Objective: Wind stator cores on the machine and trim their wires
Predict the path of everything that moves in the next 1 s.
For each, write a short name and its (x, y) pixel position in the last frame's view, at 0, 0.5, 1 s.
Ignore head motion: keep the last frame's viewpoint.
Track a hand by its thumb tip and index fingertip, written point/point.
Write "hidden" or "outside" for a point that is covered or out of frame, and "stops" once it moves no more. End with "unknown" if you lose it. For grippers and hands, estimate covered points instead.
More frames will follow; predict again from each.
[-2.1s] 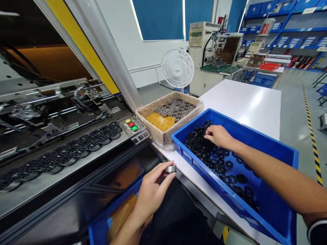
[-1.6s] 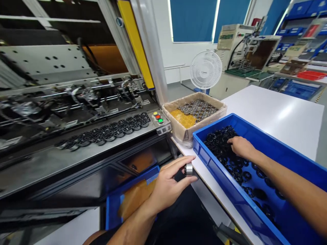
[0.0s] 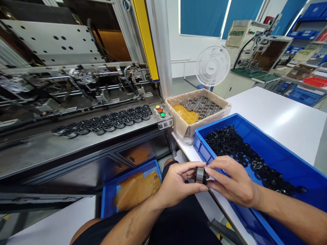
steel stator core: (200, 175) (204, 180) (199, 182)
black plastic end cap: (205, 176) (208, 184) (203, 179)
right hand: (210, 182)/(206, 173) (210, 183)/(206, 163) (204, 182)/(198, 171)

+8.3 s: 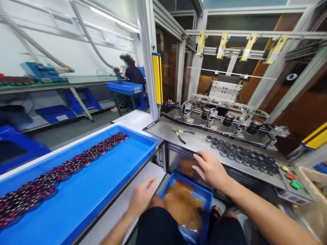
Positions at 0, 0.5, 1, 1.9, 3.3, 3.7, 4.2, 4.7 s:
wire cutters with green and black handles: (179, 133) (179, 133) (180, 128) hidden (185, 91) (201, 110) (202, 113) (214, 95)
right hand: (194, 165)/(192, 157) (179, 142)/(181, 132) (178, 124)/(178, 127) unknown

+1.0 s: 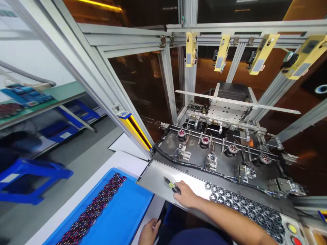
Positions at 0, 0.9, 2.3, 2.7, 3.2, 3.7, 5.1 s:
wire cutters with green and black handles: (172, 186) hidden (172, 149) (195, 150) (197, 150) (204, 170) (265, 175)
left hand: (164, 217)/(165, 225) (185, 191)/(183, 190) (184, 188)/(183, 192) (186, 188)/(184, 191) stops

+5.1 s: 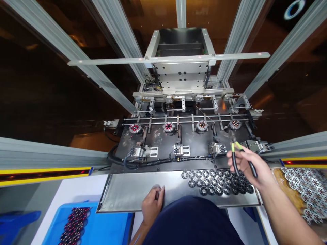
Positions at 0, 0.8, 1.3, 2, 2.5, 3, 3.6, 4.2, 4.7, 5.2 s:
wire cutters with green and black handles: (236, 148) (237, 140) (184, 192) (170, 185) (170, 182) stops
stator wound with red wire: (135, 128) (135, 128) (135, 128) (135, 128) (135, 128) (135, 127) (126, 141) (110, 163) (138, 193) hidden
stator wound with red wire: (169, 127) (169, 127) (169, 127) (169, 127) (169, 127) (169, 125) (170, 123) (168, 190) (151, 186) (151, 186)
left hand: (163, 190)/(160, 192) (163, 190)/(160, 192) (161, 192)/(161, 192) (148, 197)/(152, 192) (131, 135)/(131, 127) (138, 131)/(138, 125) unknown
right hand: (239, 153)/(232, 145) (239, 139)/(235, 137) (190, 214)/(182, 200) (171, 197)/(173, 185) (172, 132)/(167, 127) (169, 131)/(167, 127) (163, 128)/(164, 125) (161, 203)/(162, 204) (171, 187)/(169, 182) (240, 126)/(238, 122)

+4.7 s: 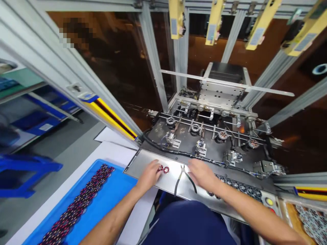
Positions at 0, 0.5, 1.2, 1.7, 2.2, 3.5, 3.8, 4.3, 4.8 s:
stator wound with copper wire: (223, 135) (223, 135) (223, 137) (236, 141) (198, 158) (158, 173) stops
stator wound with copper wire: (253, 144) (253, 144) (252, 144) (252, 144) (252, 144) (165, 178) stops
unwound stator core with black caps: hidden hidden hidden hidden hidden (201, 180) (201, 184) (188, 187) (181, 183)
left hand: (162, 169)/(164, 166) (221, 140)/(226, 135) (222, 139)/(223, 137) (237, 145)/(238, 146) (200, 163)/(198, 156) (152, 186)/(146, 176) (167, 183)/(165, 173) (184, 184)/(192, 182) (177, 188)/(182, 176)
right hand: (190, 172)/(188, 167) (258, 147)/(255, 142) (249, 147)/(248, 143) (250, 146)/(249, 141) (250, 145)/(249, 142) (196, 186)/(194, 181) (200, 188)/(199, 184) (187, 190)/(184, 184) (186, 189)/(180, 182)

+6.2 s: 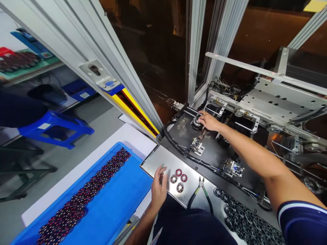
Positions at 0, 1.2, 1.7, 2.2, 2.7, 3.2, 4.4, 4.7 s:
unwound stator core with black caps: hidden hidden hidden (221, 222) outside outside (227, 137) (225, 137)
left hand: (165, 175)/(162, 167) (153, 182)/(146, 173) (207, 218)/(210, 210) (221, 231)/(223, 226) outside/(227, 234) outside (219, 222)/(220, 213) (223, 222)/(223, 215)
right hand: (195, 122)/(194, 117) (205, 128)/(197, 124) (202, 126)/(198, 122) outside outside outside (224, 140)/(223, 136) (222, 140)/(222, 136)

